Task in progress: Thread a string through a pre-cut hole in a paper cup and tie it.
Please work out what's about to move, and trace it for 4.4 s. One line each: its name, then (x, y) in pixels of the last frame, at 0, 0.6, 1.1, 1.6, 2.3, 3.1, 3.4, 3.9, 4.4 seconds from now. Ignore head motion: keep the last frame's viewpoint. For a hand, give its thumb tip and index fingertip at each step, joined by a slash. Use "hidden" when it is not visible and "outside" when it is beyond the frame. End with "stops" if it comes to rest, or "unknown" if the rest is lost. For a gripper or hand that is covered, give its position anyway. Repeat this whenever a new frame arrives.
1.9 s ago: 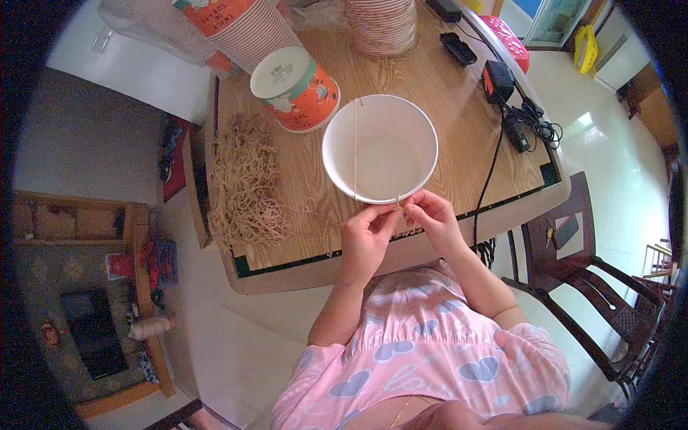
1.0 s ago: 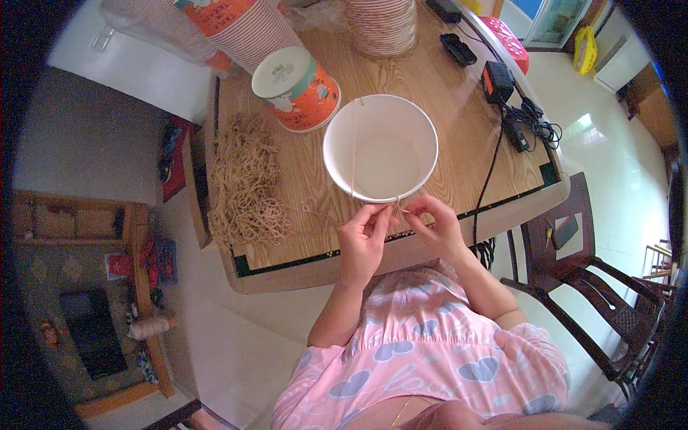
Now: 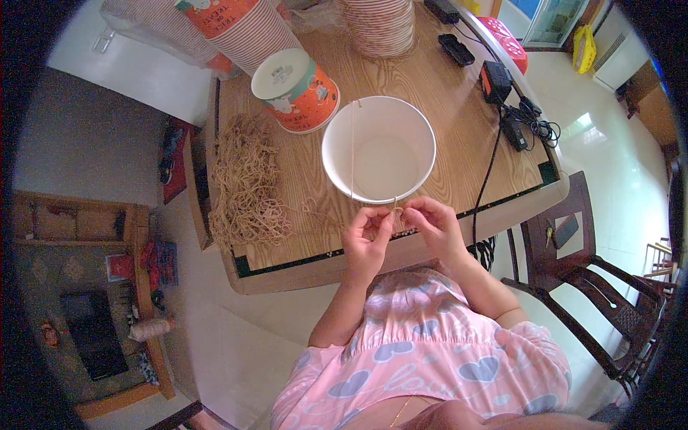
left hand: (389, 217)/(387, 214) (397, 222)/(394, 218) (401, 226)/(400, 218) (398, 224)/(395, 215) (392, 221)/(389, 208) (398, 226)/(394, 217) stops
right hand: (407, 213)/(403, 212) (407, 209)/(402, 211) (410, 205)/(404, 204) (413, 221)/(412, 216) (405, 224)/(403, 215) (404, 227)/(407, 222) (406, 223)/(412, 210) (411, 219)/(409, 211) (403, 229)/(408, 223)

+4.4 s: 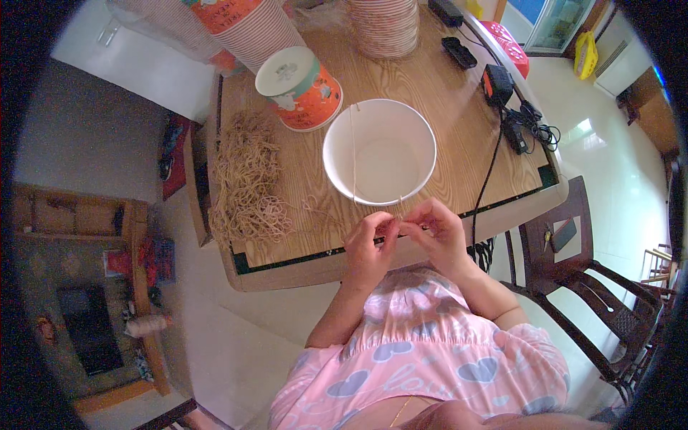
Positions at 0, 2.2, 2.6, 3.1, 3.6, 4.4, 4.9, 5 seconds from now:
orange paper cup with white interior: (380, 154) (384, 156) (384, 156) (384, 156) (383, 158) (389, 158) (393, 160) (394, 160)
right hand: (403, 227)/(409, 221) (411, 224)/(415, 214) (420, 232)/(416, 225) (415, 231)/(415, 221) (412, 214)/(407, 214) (407, 226)/(405, 223) (406, 231)/(403, 227) (406, 231)/(403, 227)

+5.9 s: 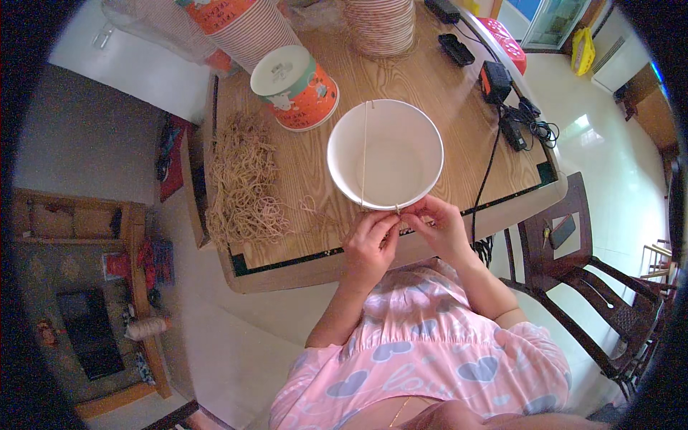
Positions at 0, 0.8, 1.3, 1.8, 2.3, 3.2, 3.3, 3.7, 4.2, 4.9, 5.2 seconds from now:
piece of tan twine: (363, 183) (363, 183) (362, 184) (359, 185) (358, 185) (355, 185) (356, 185) (352, 184) stops

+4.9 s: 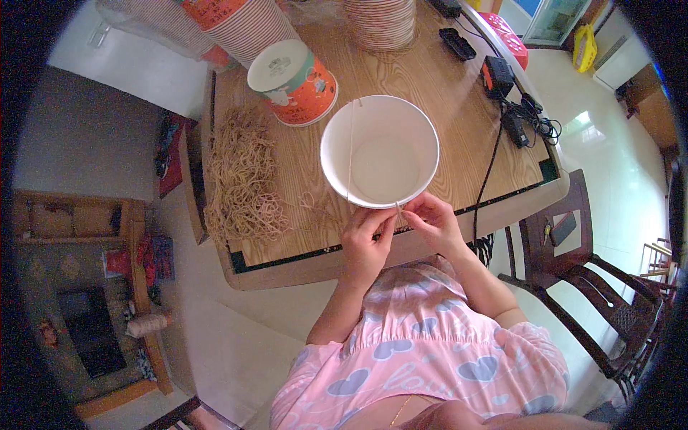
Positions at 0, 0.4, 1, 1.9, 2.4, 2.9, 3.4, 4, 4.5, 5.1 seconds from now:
piece of tan twine: (348, 181) (347, 181) (351, 182) (348, 184) (342, 193) (392, 178) (391, 176) (390, 173) (392, 174) (411, 166)
left hand: (391, 219)/(390, 211) (391, 219)/(389, 211) (392, 222)/(389, 214) (392, 225)/(390, 218) (372, 229)/(371, 227) (403, 216)/(406, 213) (400, 214)/(400, 207) (399, 211)/(404, 217) (399, 218)/(404, 217) (399, 220)/(401, 217)
right hand: (406, 214)/(407, 212) (405, 217)/(403, 208) (402, 215)/(400, 211) (402, 217)/(400, 211) (412, 203)/(406, 204) (408, 221)/(414, 212) (415, 214)/(417, 207) (408, 205)/(404, 206) (410, 204)/(408, 205) (421, 202)/(422, 203)

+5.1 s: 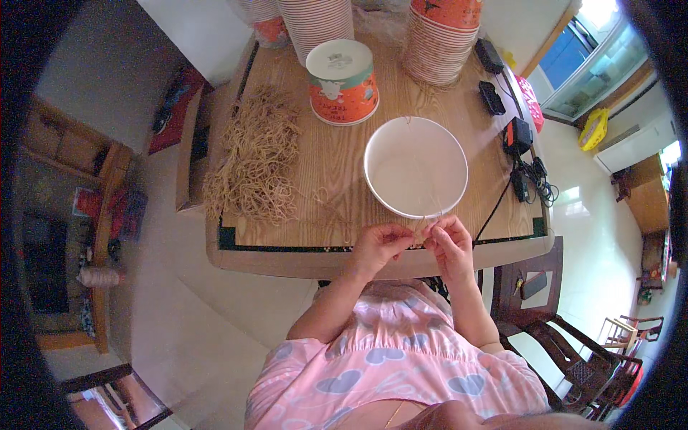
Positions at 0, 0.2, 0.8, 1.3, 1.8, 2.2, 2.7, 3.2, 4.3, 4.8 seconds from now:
left hand: (411, 239)/(412, 236) (412, 239)/(413, 235) (404, 229)/(402, 225) (406, 237)/(405, 230) (408, 238)/(405, 235) (405, 237)/(405, 227) (413, 236)/(415, 231) stops
right hand: (437, 227)/(437, 229) (433, 230)/(433, 231) (431, 228)/(432, 228) (414, 236)/(416, 228) (414, 235)/(415, 230) (417, 238)/(419, 236) (418, 240)/(422, 239) (423, 236)/(427, 238) stops

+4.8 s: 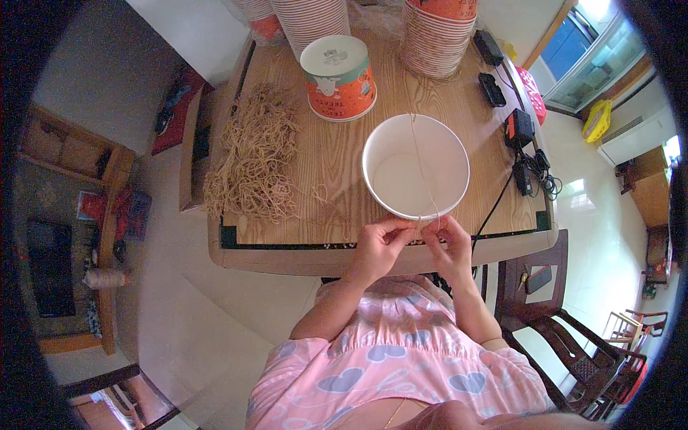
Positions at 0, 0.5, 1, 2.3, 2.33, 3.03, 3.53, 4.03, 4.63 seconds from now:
orange paper cup with white interior: (416, 168) (423, 163) (426, 158) (382, 164) (383, 164) (397, 165) (400, 171) (389, 165) (394, 169)
piece of tan twine: (431, 191) (441, 189) (443, 182) (401, 177) (401, 177) (411, 176) (416, 185) (405, 184) (402, 183)
left hand: (412, 231)/(414, 223) (406, 221)/(405, 217) (406, 206)/(415, 198) (405, 210)/(409, 202) (404, 210)/(408, 201) (398, 204)/(403, 193) (410, 216)/(415, 201) (403, 211)/(405, 202) (398, 213)/(406, 197)
right hand: (425, 234)/(427, 233) (441, 225)/(446, 224) (441, 221)/(446, 222) (416, 222)/(422, 223) (416, 222)/(422, 224) (411, 215)/(415, 214) (415, 224)/(415, 220) (409, 224)/(408, 221) (410, 219)/(415, 212)

